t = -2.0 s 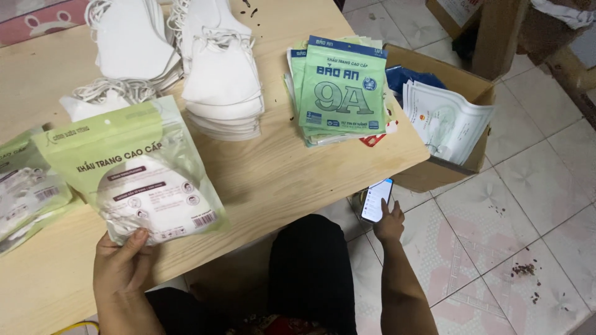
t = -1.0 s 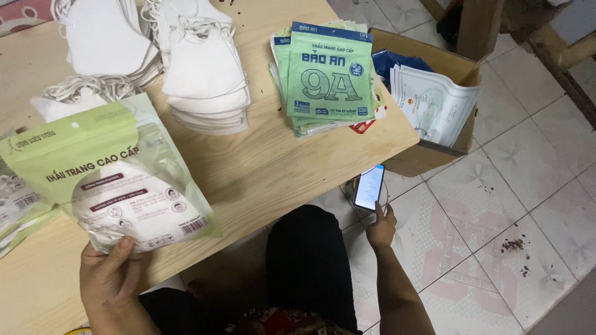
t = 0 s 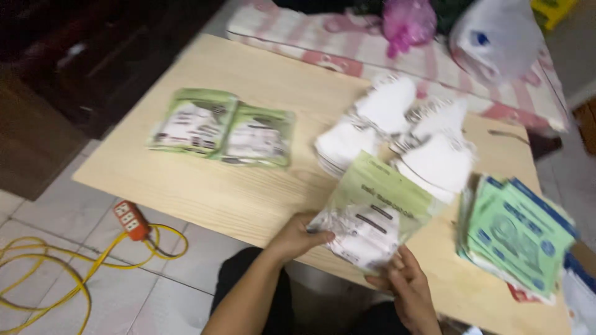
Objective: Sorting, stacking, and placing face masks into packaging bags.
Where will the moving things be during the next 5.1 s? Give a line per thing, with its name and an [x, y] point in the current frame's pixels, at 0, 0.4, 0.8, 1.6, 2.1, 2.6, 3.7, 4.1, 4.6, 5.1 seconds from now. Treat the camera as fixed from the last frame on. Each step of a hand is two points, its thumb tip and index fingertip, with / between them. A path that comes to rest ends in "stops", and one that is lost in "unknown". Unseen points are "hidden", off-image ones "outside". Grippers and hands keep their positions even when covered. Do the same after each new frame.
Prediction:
light green bag of face masks: [372, 214] [285, 149] [261, 135] stops
bundle of white face masks: hidden hidden hidden hidden hidden hidden [366, 202] [363, 200] [353, 192] [348, 208]
small bunch of white face masks: hidden hidden hidden hidden hidden hidden [445, 149] [487, 143] [392, 224] [385, 217]
left hand: [333, 236]/[336, 226] [238, 195]/[240, 189] [271, 206]/[257, 194] [360, 192]/[353, 171] [367, 194]/[365, 178] [357, 192]/[358, 179] [352, 188]/[364, 186] [350, 188]/[362, 186] [341, 182]/[341, 169] [335, 184]/[339, 182]
right hand: [392, 270]/[397, 244] [298, 170]/[301, 162] [271, 143]/[276, 144] [437, 181]/[441, 165] [441, 177]/[439, 170] [440, 173]/[441, 169] [439, 180]/[442, 148] [489, 171]/[498, 147] [407, 222]/[399, 198] [394, 215]/[399, 207]

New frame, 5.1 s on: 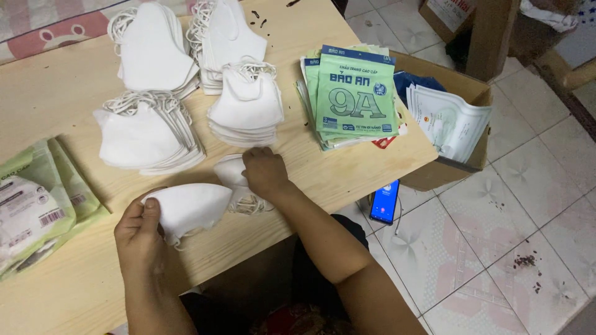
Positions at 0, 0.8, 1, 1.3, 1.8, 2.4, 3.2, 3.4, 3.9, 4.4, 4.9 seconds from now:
bundle of white face masks: [189, 209] [190, 213] [219, 208] [219, 211] [160, 211] [192, 217] [222, 215] [219, 218] [207, 221] [184, 217] [224, 213]
small bunch of white face masks: [240, 179] [242, 168] [243, 165] [243, 165] [241, 181] [242, 184] [244, 168] [244, 168] [240, 180] [229, 183] [229, 183]
left hand: [149, 200]/[156, 192] [168, 204]/[180, 193] [181, 201]/[194, 192] [183, 199]/[196, 187] [132, 209]/[140, 193] [161, 207]/[170, 196] [189, 203]/[200, 194] [186, 206]/[198, 198] [171, 204]/[178, 193] [153, 206]/[157, 195] [185, 205]/[195, 191]
right hand: [246, 171]/[247, 159] [226, 183]/[227, 172] [225, 184]/[226, 175] [221, 190]/[224, 182] [240, 177]/[242, 153] [246, 167]/[245, 162] [224, 194]/[226, 186] [223, 194]/[224, 187] [251, 175]/[250, 153] [248, 164]/[248, 154] [232, 189]/[231, 182]

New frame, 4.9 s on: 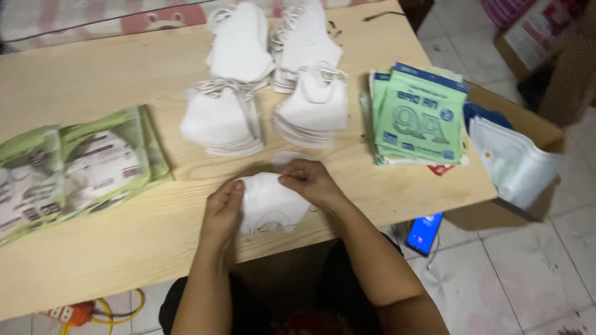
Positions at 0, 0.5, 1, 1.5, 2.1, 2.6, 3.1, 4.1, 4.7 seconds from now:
bundle of white face masks: [270, 201] [272, 200] [237, 193] [251, 200] [249, 197] [265, 199] [263, 195] [254, 197] [268, 194]
small bunch of white face masks: [291, 162] [291, 162] [290, 178] [295, 178] [303, 169] [308, 162] [308, 162] [302, 168] [293, 161]
left hand: [239, 185]/[250, 175] [250, 182]/[256, 170] [201, 178]/[206, 164] [226, 181]/[233, 169] [234, 183]/[238, 177] [236, 179]/[245, 174] [242, 185]/[245, 179] [233, 185]/[237, 178] [239, 181]/[246, 173]
right hand: [281, 181]/[281, 174] [278, 181]/[281, 177] [300, 180]/[305, 154] [311, 165]/[310, 157] [309, 161]/[309, 153] [285, 177]/[285, 174] [279, 174]/[279, 167] [316, 153]/[319, 145] [287, 176]/[290, 173]

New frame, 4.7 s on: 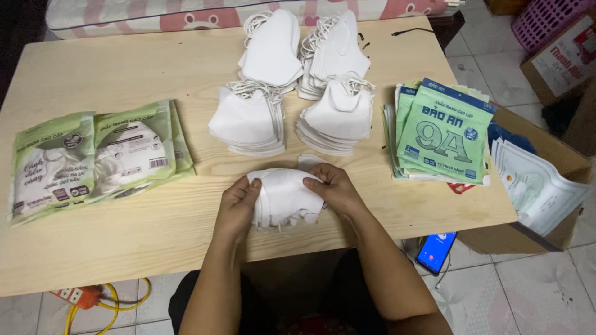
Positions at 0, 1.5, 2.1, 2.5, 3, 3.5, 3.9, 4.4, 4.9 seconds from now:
bundle of white face masks: [284, 195] [258, 190] [279, 201] [275, 200] [274, 203] [273, 203] [272, 203] [277, 207] [278, 208]
small bunch of white face masks: [311, 165] [314, 175] [331, 173] stops
left hand: [258, 179]/[264, 172] [238, 179]/[240, 170] [257, 183]/[257, 176] [252, 184]/[254, 176] [252, 184]/[255, 177] [249, 185]/[253, 178] [247, 185]/[251, 175] [251, 190]/[255, 178] [253, 189]/[258, 178]
right hand: [304, 179]/[307, 177] [327, 164]/[329, 156] [293, 183]/[294, 178] [447, 244]/[446, 240] [439, 256]/[454, 232] [441, 254]/[446, 232] [448, 270]/[453, 251] [430, 291]/[434, 260] [433, 294]/[432, 268]

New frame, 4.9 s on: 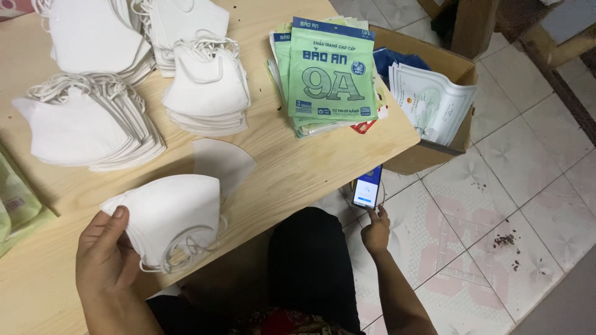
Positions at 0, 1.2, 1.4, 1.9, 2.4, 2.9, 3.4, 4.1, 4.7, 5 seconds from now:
bundle of white face masks: [170, 219] [176, 220] [176, 221] [175, 220] [170, 220] [142, 211] [140, 206] [131, 213] [126, 219] [128, 222]
small bunch of white face masks: [224, 162] [224, 162] [224, 162] [224, 162] [224, 162] [224, 162] [224, 162] [210, 164] [208, 170] [228, 171]
left hand: [124, 212]/[131, 195] [127, 212]/[134, 195] [128, 213]/[136, 194] [127, 213]/[134, 192] [120, 214]/[127, 196] [97, 209]/[96, 200] [101, 196]/[104, 186] [102, 215]/[102, 199] [100, 216]/[97, 204] [107, 218]/[105, 205]
right hand: [373, 229]/[367, 206] [367, 229]/[369, 199] [363, 227]/[368, 199] [364, 226]/[365, 198] [371, 214]/[367, 197] [207, 180]/[195, 175] [145, 196]/[153, 160] [199, 175]/[201, 138] [200, 176]/[205, 141] [214, 175]/[215, 149]

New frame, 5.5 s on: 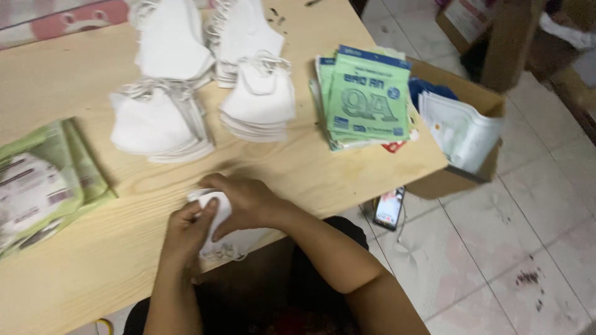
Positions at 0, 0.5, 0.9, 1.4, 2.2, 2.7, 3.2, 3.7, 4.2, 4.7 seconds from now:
bundle of white face masks: [223, 223] [236, 212] [233, 201] [219, 200] [223, 199] [227, 202] [216, 195] [227, 202] [235, 200] [226, 201]
single white face mask: hidden [263, 92] [263, 92] [260, 88] [229, 194] [231, 199] [223, 191] [229, 199] [241, 197] [230, 200]
left hand: [215, 202]/[222, 202] [216, 198]/[221, 194] [213, 185]/[216, 180] [193, 190]/[202, 178] [186, 189]/[200, 179] [201, 190]/[211, 181] [186, 190]/[193, 182] [197, 190]/[206, 181] stops
right hand: [215, 239]/[202, 183] [240, 182]/[238, 170] [263, 132]/[261, 113] [271, 117]/[263, 103] [231, 174]/[229, 162] [226, 184]/[227, 173] [231, 164]/[234, 158] [223, 179]/[222, 168] [235, 176]/[235, 167] [229, 165]/[229, 155]

